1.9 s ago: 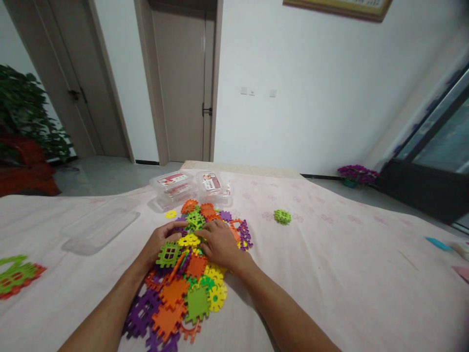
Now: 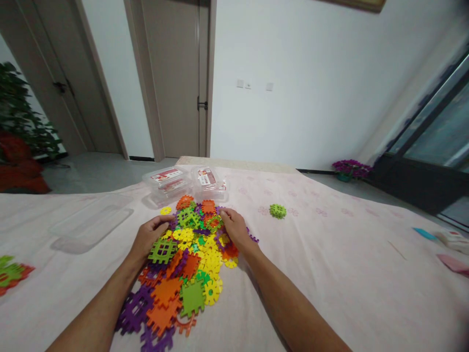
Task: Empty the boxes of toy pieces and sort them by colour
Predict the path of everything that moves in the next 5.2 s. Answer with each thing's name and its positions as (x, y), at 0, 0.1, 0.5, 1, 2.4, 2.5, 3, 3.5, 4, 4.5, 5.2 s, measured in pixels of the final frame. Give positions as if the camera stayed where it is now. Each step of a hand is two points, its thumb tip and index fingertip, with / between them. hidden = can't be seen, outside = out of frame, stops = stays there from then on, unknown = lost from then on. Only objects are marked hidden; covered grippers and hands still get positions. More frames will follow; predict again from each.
green square frame piece: (213, 223) (212, 222) (243, 203) (278, 208) stops
purple triangle piece: (253, 238) (253, 238) (253, 238) (253, 238) (253, 242) (254, 242) (251, 220) (249, 212) hidden hidden hidden
purple ring gear: (222, 238) (222, 238) (222, 238) (222, 238) (222, 238) (222, 238) (222, 238) (223, 239) (233, 221) (250, 217) (253, 208)
right hand: (222, 214)/(216, 213) (218, 216)/(214, 215) (247, 201)/(247, 198) (286, 210)/(286, 204) (253, 237)/(260, 237) (255, 245)/(261, 242) (256, 217)/(257, 218) (232, 239)/(234, 234) (236, 220)/(238, 219) (253, 222)/(248, 221) (228, 210)/(227, 206)

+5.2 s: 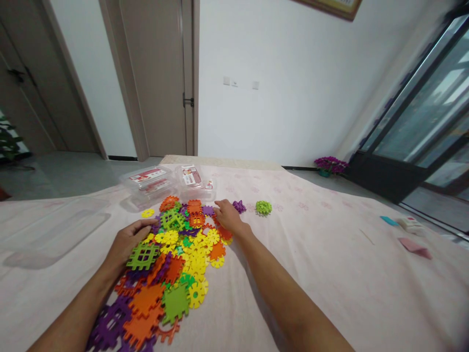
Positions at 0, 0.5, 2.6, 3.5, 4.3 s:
small purple square piece: (207, 210) (208, 213) (235, 206) (235, 206) hidden
right hand: (215, 209)/(213, 205) (213, 213)/(216, 209) (291, 213)/(296, 210) (232, 230)/(234, 228) unknown

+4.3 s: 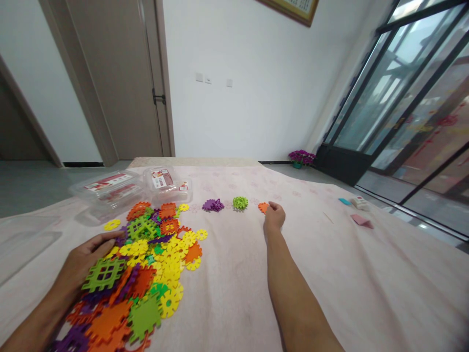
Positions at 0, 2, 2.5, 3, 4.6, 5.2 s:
orange ring gear: hidden (185, 226) (232, 215) (268, 206) hidden hidden
orange square plate: (193, 253) (193, 253) (193, 253) (193, 253) hidden (268, 206)
left hand: (118, 241)/(120, 236) (119, 238)/(122, 235) (119, 241)/(122, 235) (119, 240)/(121, 235) (108, 238)/(111, 232) outside/(115, 294)

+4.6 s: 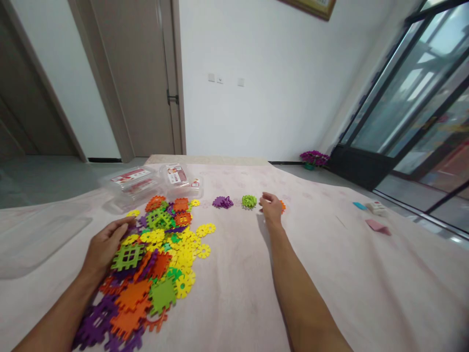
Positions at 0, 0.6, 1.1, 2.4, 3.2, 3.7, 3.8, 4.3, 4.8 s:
orange square plate: hidden hidden hidden (168, 242) (230, 199) (278, 203) (278, 205) stops
left hand: (131, 225)/(133, 220) outside/(138, 273) (188, 253)/(184, 230) (142, 228)/(145, 223) stops

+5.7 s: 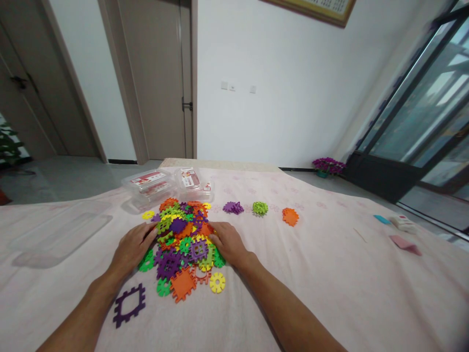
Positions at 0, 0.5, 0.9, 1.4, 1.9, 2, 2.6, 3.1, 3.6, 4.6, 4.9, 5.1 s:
orange square plate: (207, 230) (207, 230) (214, 222) (215, 234) (215, 233) (220, 229) (277, 211) (290, 214) (292, 218) stops
pair of yellow snowflake discs: hidden hidden hidden hidden hidden hidden hidden hidden (220, 235) (240, 225) (251, 226) (260, 231)
right hand: (210, 235)/(207, 225) (210, 238)/(209, 231) (221, 230)/(214, 221) (225, 233)/(217, 229) (213, 238)/(216, 226) (218, 232)/(218, 223) (278, 210)/(280, 207) (294, 219)/(300, 211) (222, 229)/(214, 226) (237, 229)/(240, 228) (249, 226)/(252, 228) (261, 226)/(264, 230)

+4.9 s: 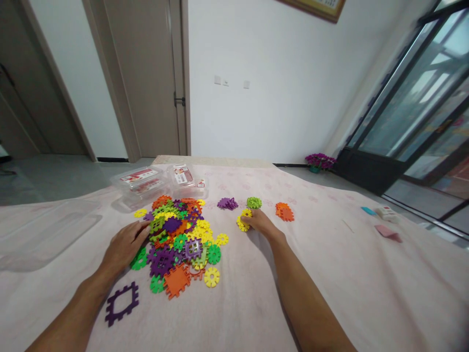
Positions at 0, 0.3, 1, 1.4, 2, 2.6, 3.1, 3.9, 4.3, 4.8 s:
pair of yellow snowflake discs: (244, 220) (253, 225) stops
yellow snowflake disc: (222, 240) (222, 240) (223, 238) (242, 225) (251, 227) stops
purple gear with square hole: (193, 248) (193, 248) (193, 248) (193, 248) (193, 250) (224, 212) (229, 210) (237, 207) stops
right hand: (243, 220)/(246, 223) (254, 220)/(257, 224) (226, 247)/(224, 235) (246, 223)/(243, 222) (200, 260)/(194, 238) (226, 210)/(225, 216) unknown

